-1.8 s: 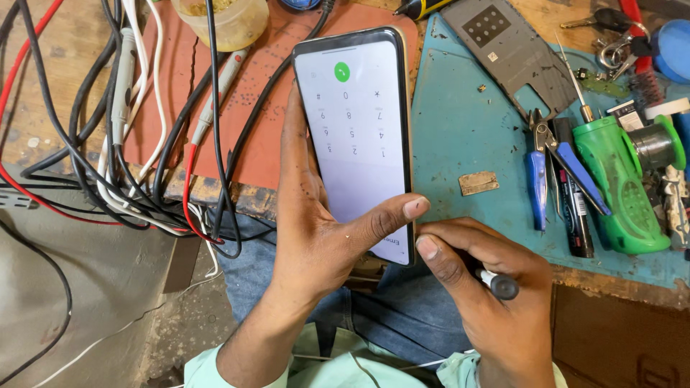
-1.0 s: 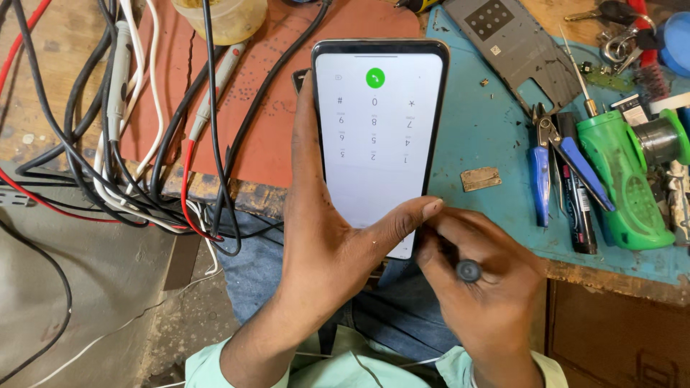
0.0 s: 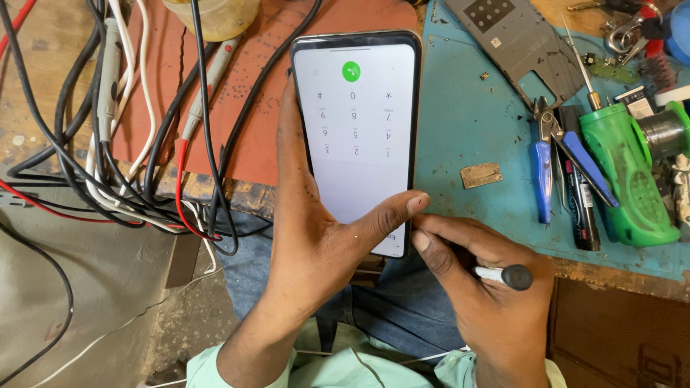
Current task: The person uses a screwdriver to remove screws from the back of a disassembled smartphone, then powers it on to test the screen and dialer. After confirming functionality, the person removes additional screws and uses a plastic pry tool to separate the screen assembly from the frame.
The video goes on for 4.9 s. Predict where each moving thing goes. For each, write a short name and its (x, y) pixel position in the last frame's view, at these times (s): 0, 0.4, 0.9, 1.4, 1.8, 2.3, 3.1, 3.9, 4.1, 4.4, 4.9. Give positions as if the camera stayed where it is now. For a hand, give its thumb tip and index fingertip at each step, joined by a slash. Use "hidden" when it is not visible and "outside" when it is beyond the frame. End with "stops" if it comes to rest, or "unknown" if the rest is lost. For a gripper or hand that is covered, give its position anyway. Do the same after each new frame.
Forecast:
smartphone with open back: (358, 143) (365, 141) (354, 140) (354, 141) (354, 142) (329, 136) (349, 141) (309, 152) (298, 161) (377, 253) (371, 178)
white screwdriver with black cap: (493, 274) (455, 281) (478, 263) (488, 277) (489, 261) (498, 193) (490, 289) (486, 271) (483, 274) (599, 305) (519, 208)
black SIM tray with card: hidden hidden hidden (420, 230) (419, 232) (451, 163) (462, 138) stops
left hand: (420, 202)/(304, 74) (422, 191)/(292, 76) (416, 191)/(295, 73) (415, 192)/(291, 67) (415, 193)/(290, 71) (397, 192)/(283, 72) (413, 194)/(304, 77) (257, 181)/(337, 90) (242, 196)/(320, 98) (402, 244)/(352, 204) (371, 230)/(417, 189)
right hand: (423, 240)/(426, 217) (416, 238)/(431, 210) (417, 240)/(423, 214) (438, 235)/(441, 216) (432, 235)/(435, 215) (462, 169)/(476, 157) (428, 255)/(435, 229) (385, 299)/(465, 261) (379, 315)/(465, 275) (469, 310)/(535, 243) (418, 253)/(496, 211)

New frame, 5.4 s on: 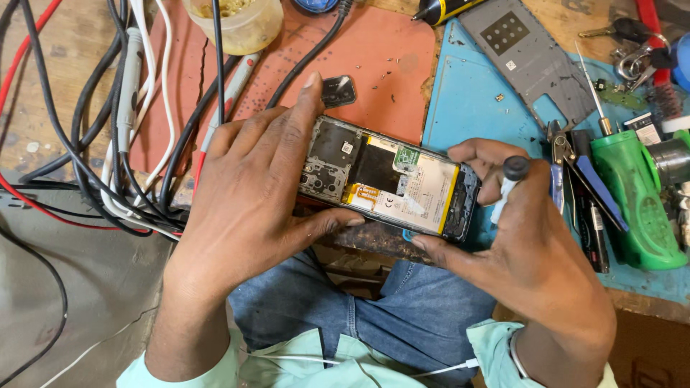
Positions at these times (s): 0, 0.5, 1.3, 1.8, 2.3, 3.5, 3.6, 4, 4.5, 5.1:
smartphone with open back: (379, 178) (377, 166) (356, 163) (346, 163) (341, 165) (339, 164) (339, 164) (338, 164) (340, 164) (340, 171)
white screwdriver with black cap: (503, 197) (621, 181) (425, 108) (395, 99) (392, 92) (401, 95) (396, 93) (439, 94) (433, 99) (471, 70)
left hand: (357, 222)/(303, 79) (369, 224)/(295, 92) (357, 221)/(251, 125) (353, 222)/(251, 123) (351, 225)/(249, 124) stops
right hand: (421, 243)/(483, 158) (578, 169)/(613, 157) (394, 123)/(524, 60) (377, 123)/(493, 53) (361, 115)/(460, 39) (382, 110)/(513, 30) (383, 112)/(515, 32) (388, 106)/(529, 61) (386, 107)/(544, 64) (429, 89)/(449, 78)

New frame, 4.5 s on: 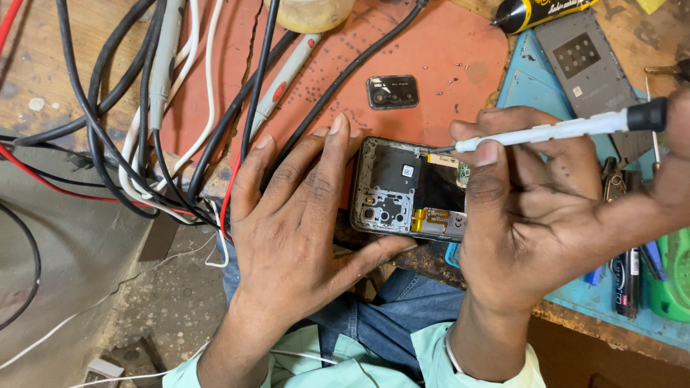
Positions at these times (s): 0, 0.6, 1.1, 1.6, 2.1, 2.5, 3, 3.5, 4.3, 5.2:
smartphone with open back: (441, 191) (441, 196) (439, 193) (440, 194) (438, 194) (438, 194) (440, 194) (454, 194) (455, 204) (455, 204)
white screwdriver with black cap: (548, 133) (595, 108) (549, 168) (479, 133) (442, 130) (455, 106) (452, 117) (452, 118) (446, 125) (448, 140)
left hand: (409, 243)/(329, 121) (410, 247)/(329, 124) (406, 246)/(324, 121) (405, 247)/(323, 121) (406, 246)/(320, 122) (408, 247)/(322, 121) (407, 248)/(324, 121) (408, 242)/(329, 117) (398, 261)/(332, 147) (678, 300)/(656, 268)
right hand: (503, 134)/(685, 121) (539, 117)/(558, 108) (486, 189)/(630, 167) (427, 156)/(606, 101) (405, 156)/(516, 112) (432, 137)/(550, 64) (409, 165)/(530, 92) (408, 147)/(517, 88) (406, 160)/(515, 118) (391, 176)/(523, 110)

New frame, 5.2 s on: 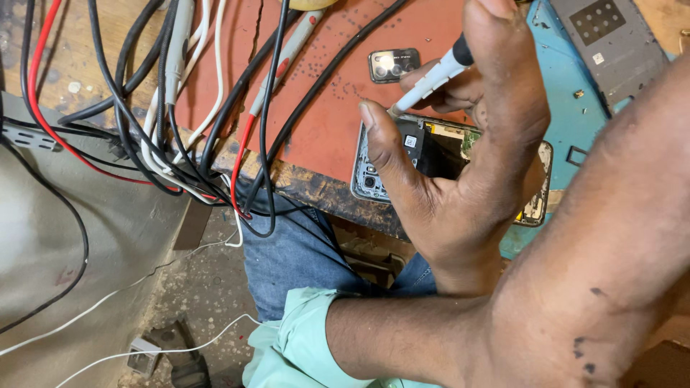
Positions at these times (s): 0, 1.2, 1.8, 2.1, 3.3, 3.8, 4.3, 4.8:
white screwdriver with black cap: (429, 83) (462, 63) (486, 76) (487, 75) (423, 127) (404, 125) (408, 119) (421, 115)
left hand: (682, 242)/(661, 216) (507, 335)/(503, 311) (353, 155)/(340, 121) (345, 158)/(334, 117) (387, 208)/(339, 166) stops
right hand: (382, 129)/(492, 41) (422, 101)/(541, 8) (438, 91)/(612, 7) (437, 97)/(597, 21) (397, 150)/(470, 91) (386, 153)/(447, 80) (380, 151)/(464, 84) (399, 147)/(490, 81)

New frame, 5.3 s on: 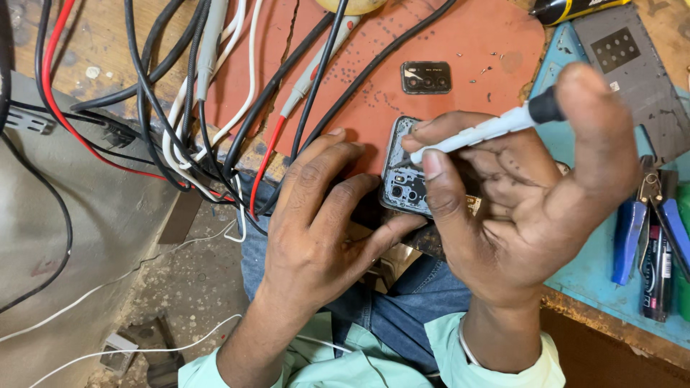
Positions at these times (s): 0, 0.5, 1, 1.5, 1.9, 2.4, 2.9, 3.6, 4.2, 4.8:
white screwdriver with black cap: (480, 131) (556, 142) (524, 192) (507, 200) (480, 257) (488, 236) (479, 220) (478, 248) (474, 244) (470, 244)
left hand: (410, 221)/(371, 174) (383, 186)/(381, 154) (355, 201)/(343, 200) (373, 176)/(366, 159) (436, 110)/(436, 83) (464, 89)/(455, 76) (478, 86)/(481, 63) (467, 139)/(501, 128) (449, 129)/(481, 85) (441, 128)/(481, 82)
right hand: (439, 156)/(594, 85) (508, 158)/(680, 125) (473, 214)/(620, 192) (456, 215)/(604, 211) (424, 241)/(585, 280) (427, 243)/(592, 251) (430, 234)/(563, 232) (423, 242)/(570, 280) (423, 236)/(569, 267) (406, 245)/(560, 270)

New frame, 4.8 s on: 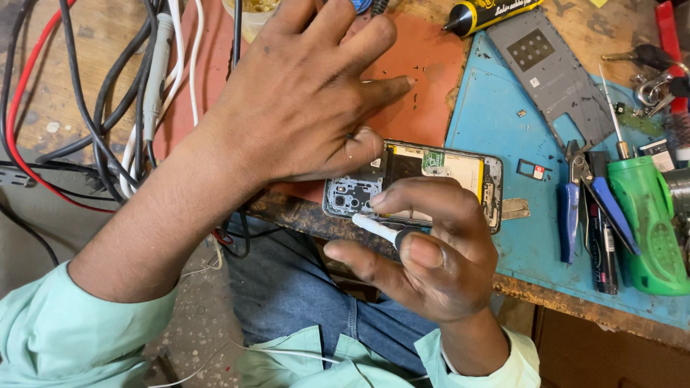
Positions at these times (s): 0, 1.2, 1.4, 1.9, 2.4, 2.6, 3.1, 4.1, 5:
white screwdriver with black cap: (379, 230) (429, 187) (423, 189) (424, 190) (484, 186) (488, 200) (437, 223) (434, 203) (448, 195)
left hand: (372, 134)/(399, 90) (338, 233)/(336, 201) (338, 234)/(341, 202) (337, 231)/(340, 199) (348, 195)/(345, 175) (370, 122)/(365, 114) (378, 88)/(370, 88) (369, 168)/(386, 140) (400, 246)/(360, 176)
right hand: (345, 241)/(416, 235) (394, 203)/(488, 174) (392, 204)/(486, 175) (393, 206)/(486, 176) (442, 200)/(571, 193) (450, 209)/(569, 203) (412, 226)/(506, 209) (423, 209)/(494, 183) (414, 209)/(496, 162)

